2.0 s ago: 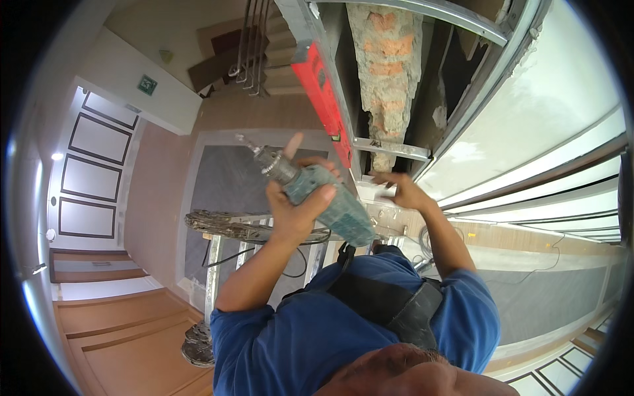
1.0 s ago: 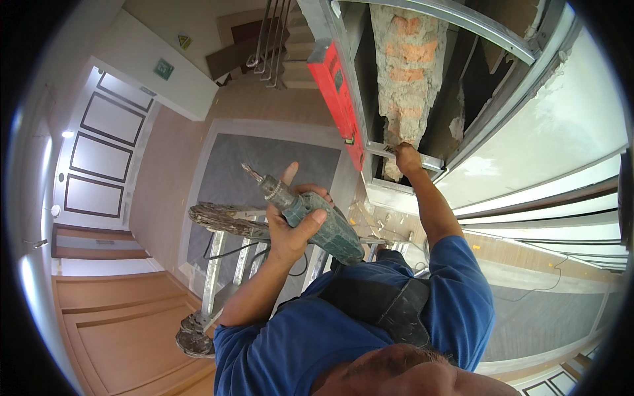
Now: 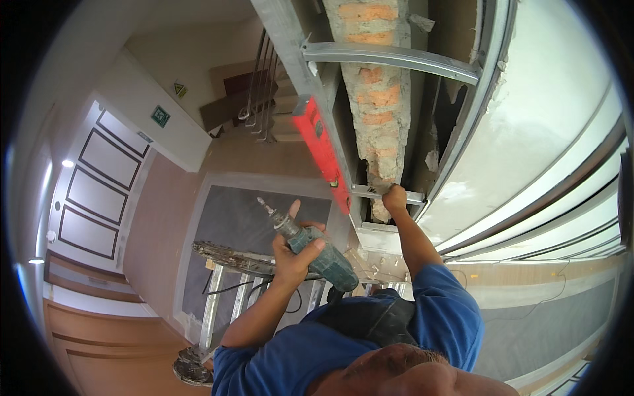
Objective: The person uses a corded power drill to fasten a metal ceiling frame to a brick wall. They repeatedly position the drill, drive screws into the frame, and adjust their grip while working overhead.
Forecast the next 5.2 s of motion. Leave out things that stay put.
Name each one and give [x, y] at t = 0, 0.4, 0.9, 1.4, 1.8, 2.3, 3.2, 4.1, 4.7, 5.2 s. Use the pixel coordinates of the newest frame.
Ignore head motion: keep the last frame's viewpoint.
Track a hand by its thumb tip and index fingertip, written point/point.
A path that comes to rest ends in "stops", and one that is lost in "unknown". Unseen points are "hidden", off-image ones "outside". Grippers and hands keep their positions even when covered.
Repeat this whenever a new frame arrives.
teal corded power drill: [317, 252] [334, 242] [351, 228] [356, 219] [372, 192] [425, 141] [421, 106] [414, 102] stops
small dark screw: hidden hidden [338, 176] [348, 170] [313, 114] [330, 78] hidden [315, 66] stops
left hand: [320, 242]/[295, 203] [349, 239]/[329, 195] [370, 232]/[358, 206] [377, 221]/[360, 190] [379, 162]/[358, 150] [414, 115]/[403, 117] outside outside outside [283, 1]/outside
right hand: [387, 194]/[387, 191] [351, 189]/[343, 185] [337, 173]/[328, 164] [346, 162]/[338, 150] [414, 177]/[390, 155] [446, 165]/[438, 150] [450, 107]/[432, 110] [444, 109]/[430, 109] stops

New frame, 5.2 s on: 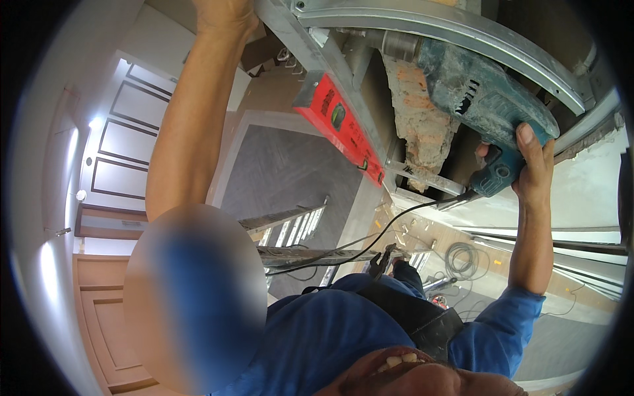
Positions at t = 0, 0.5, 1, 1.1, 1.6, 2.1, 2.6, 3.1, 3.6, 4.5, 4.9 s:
teal corded power drill: [480, 97] [475, 92] [466, 101] [474, 120] [428, 205] [335, 241] [324, 249] [323, 249] [330, 245] [378, 255] [379, 254]
small dark screw: hidden hidden hidden hidden hidden hidden hidden hidden hidden [432, 185] [461, 178]
left hand: outside outside outside outside [375, 234]/[325, 143] [324, 229]/[345, 223] [319, 251]/[339, 237] [318, 246]/[337, 235] [330, 252]/[344, 232] [382, 282]/[399, 227] [377, 277]/[413, 228]
right hand: [519, 124]/[497, 118] [511, 128]/[501, 111] [483, 145]/[497, 97] [490, 164]/[501, 126] [431, 250]/[449, 208] [400, 216]/[405, 206] [411, 168]/[413, 165] [405, 165]/[411, 165] [395, 170]/[394, 169] [444, 178]/[422, 174] [468, 183]/[437, 184]

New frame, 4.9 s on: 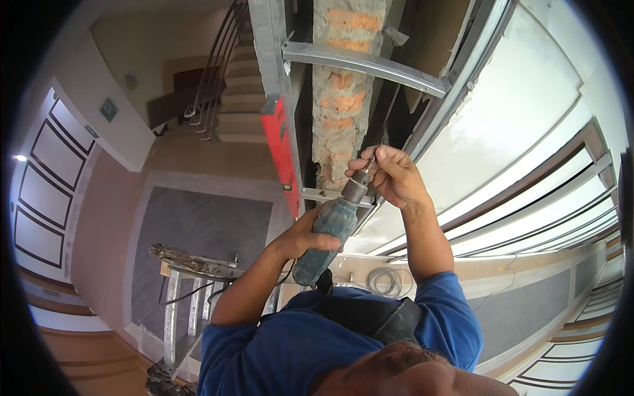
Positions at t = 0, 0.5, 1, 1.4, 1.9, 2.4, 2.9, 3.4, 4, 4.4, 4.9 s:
teal corded power drill: [329, 233] [336, 227] [340, 209] [337, 195] [305, 189] [315, 187] [320, 187] [321, 181] [332, 123] [335, 62] [333, 49]
small dark screw: [377, 149] [397, 133] [409, 112] [399, 99] [363, 72] [387, 84] [393, 97] [385, 87] [433, 54] [452, 39] [436, 42]
short metal cross channel: [367, 63] [367, 63] [367, 63] [367, 63] [370, 63] [372, 59] [371, 52] [370, 58] [424, 69] stops
left hand: [336, 244]/[348, 210] [332, 229]/[362, 217] [252, 220]/[344, 189] [341, 231]/[342, 202] [299, 233]/[315, 197] [307, 231]/[323, 196] [311, 229]/[326, 198] [300, 220]/[327, 197] [322, 156]/[333, 137] [337, 71]/[339, 66] [348, 50]/[348, 60]
right hand: [383, 150]/[362, 159] [384, 174]/[356, 152] [372, 165]/[364, 143] [362, 148]/[357, 136] [432, 85]/[419, 79] [438, 80]/[428, 73] [445, 71]/[434, 62] [441, 79]/[429, 71] [436, 95]/[434, 88] [480, 87]/[504, 68] [447, 91]/[483, 80]

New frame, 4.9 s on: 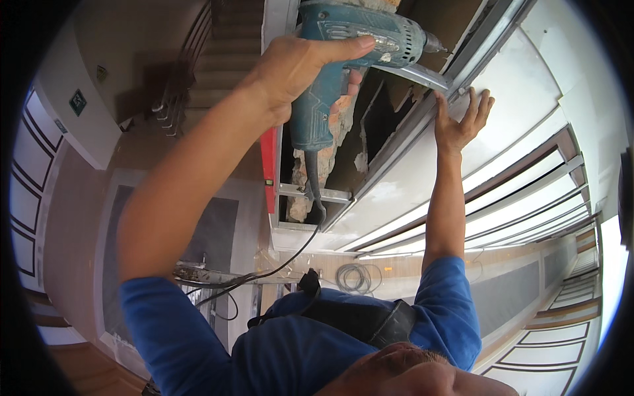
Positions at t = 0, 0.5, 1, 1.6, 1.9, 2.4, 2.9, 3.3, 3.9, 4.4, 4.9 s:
teal corded power drill: [352, 45] [352, 48] [344, 50] [352, 55] [348, 49] [354, 50] [355, 53] [359, 50] [358, 53] [357, 51] [365, 51]
left hand: [373, 48]/[359, 57] [379, 54]/[363, 66] [361, 65]/[347, 63] [370, 69]/[358, 75] [363, 39]/[366, 67] [364, 39]/[363, 68] [364, 68]/[360, 74] [363, 67]/[358, 70] [363, 68]/[356, 73] [364, 67]/[358, 70] [370, 71]/[360, 64]

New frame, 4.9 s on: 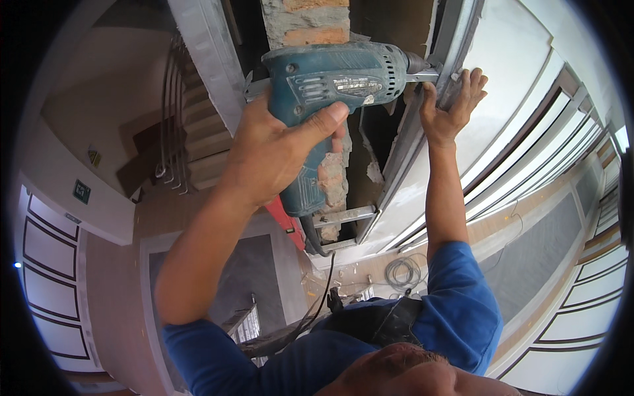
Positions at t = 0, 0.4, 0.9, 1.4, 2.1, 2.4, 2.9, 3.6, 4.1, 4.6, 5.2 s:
teal corded power drill: [332, 84] [350, 84] [358, 73] [354, 66] [354, 76] [354, 74] [343, 92] [342, 100] [330, 102] [328, 100] [329, 96]
left hand: [347, 111]/[333, 99] [362, 112]/[337, 91] [369, 102]/[339, 84] [373, 80]/[335, 82] [374, 94]/[341, 93] [373, 91]/[335, 95] [348, 107]/[325, 106] [353, 128]/[329, 110] [333, 125]/[324, 113] [333, 133]/[327, 111] [331, 125]/[327, 109]
right hand: [425, 82]/[465, 70] [424, 82]/[465, 69] [418, 80]/[458, 67] [415, 80]/[454, 65] [413, 79]/[452, 64] [413, 79]/[451, 64] [412, 79]/[454, 64] [415, 79]/[453, 65] [418, 80]/[455, 67] [424, 81]/[455, 68] [425, 81]/[458, 68]

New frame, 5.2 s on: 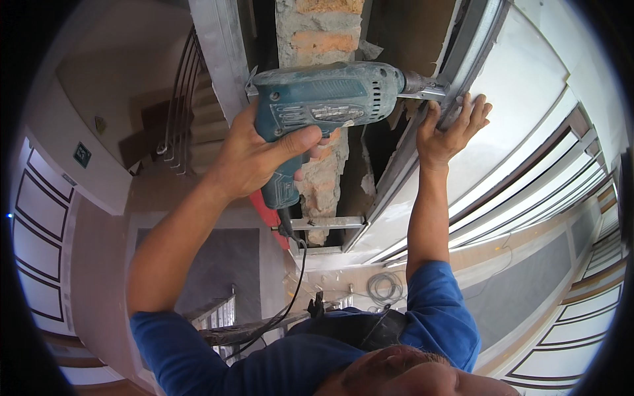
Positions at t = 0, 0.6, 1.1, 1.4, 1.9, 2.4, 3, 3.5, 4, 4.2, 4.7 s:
left hand: [321, 131]/[322, 114] [329, 137]/[319, 114] [325, 133]/[316, 114] [325, 136]/[321, 113] [321, 137]/[328, 114] [326, 145]/[336, 123] [321, 147]/[332, 120] [333, 143]/[329, 129] [334, 139]/[331, 122] [333, 140]/[331, 122] [334, 138]/[331, 129]

